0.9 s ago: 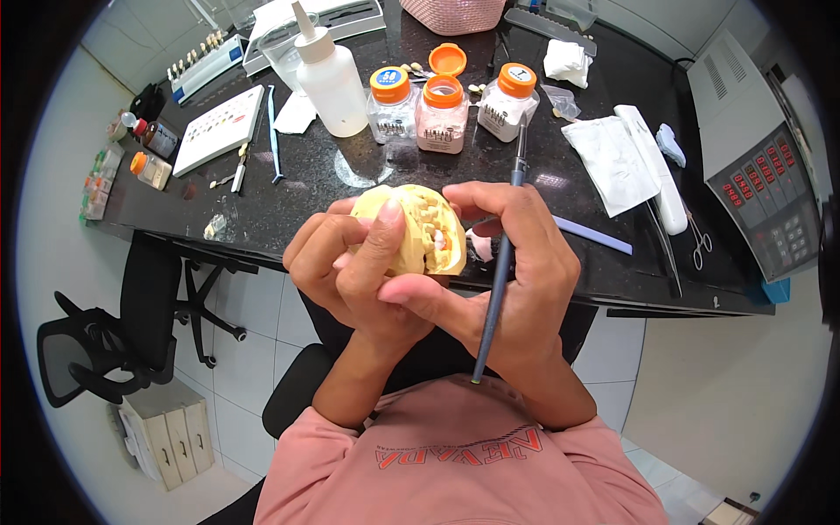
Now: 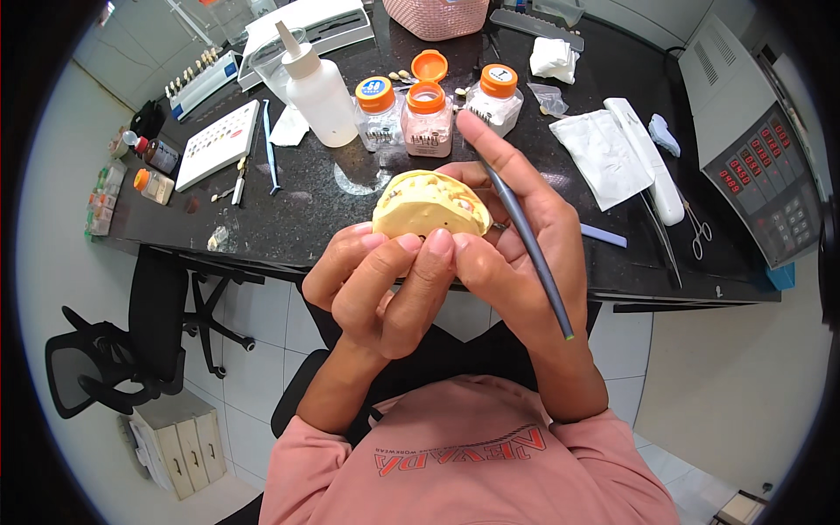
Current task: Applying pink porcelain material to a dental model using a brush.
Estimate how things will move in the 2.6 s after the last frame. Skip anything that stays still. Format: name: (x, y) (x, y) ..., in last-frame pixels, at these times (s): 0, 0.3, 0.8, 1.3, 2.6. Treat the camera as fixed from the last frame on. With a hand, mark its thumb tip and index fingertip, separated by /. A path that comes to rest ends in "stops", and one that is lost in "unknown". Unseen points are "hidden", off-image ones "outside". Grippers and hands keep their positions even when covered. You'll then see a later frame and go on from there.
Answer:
yellow dental model: (430, 213) (453, 232) (451, 247) (401, 211) (391, 210)
dark blue porcelain brush: (520, 226) (537, 230) (519, 216) (586, 223) (583, 285)
left hand: (453, 244)/(445, 239) (466, 290)/(356, 163) (447, 282)/(434, 192) (418, 242)/(363, 164) (418, 223)/(332, 182)
right hand: (452, 245)/(463, 128) (474, 279)/(484, 113) (465, 286)/(459, 146) (623, 238)/(561, 171) (553, 288)/(548, 265)

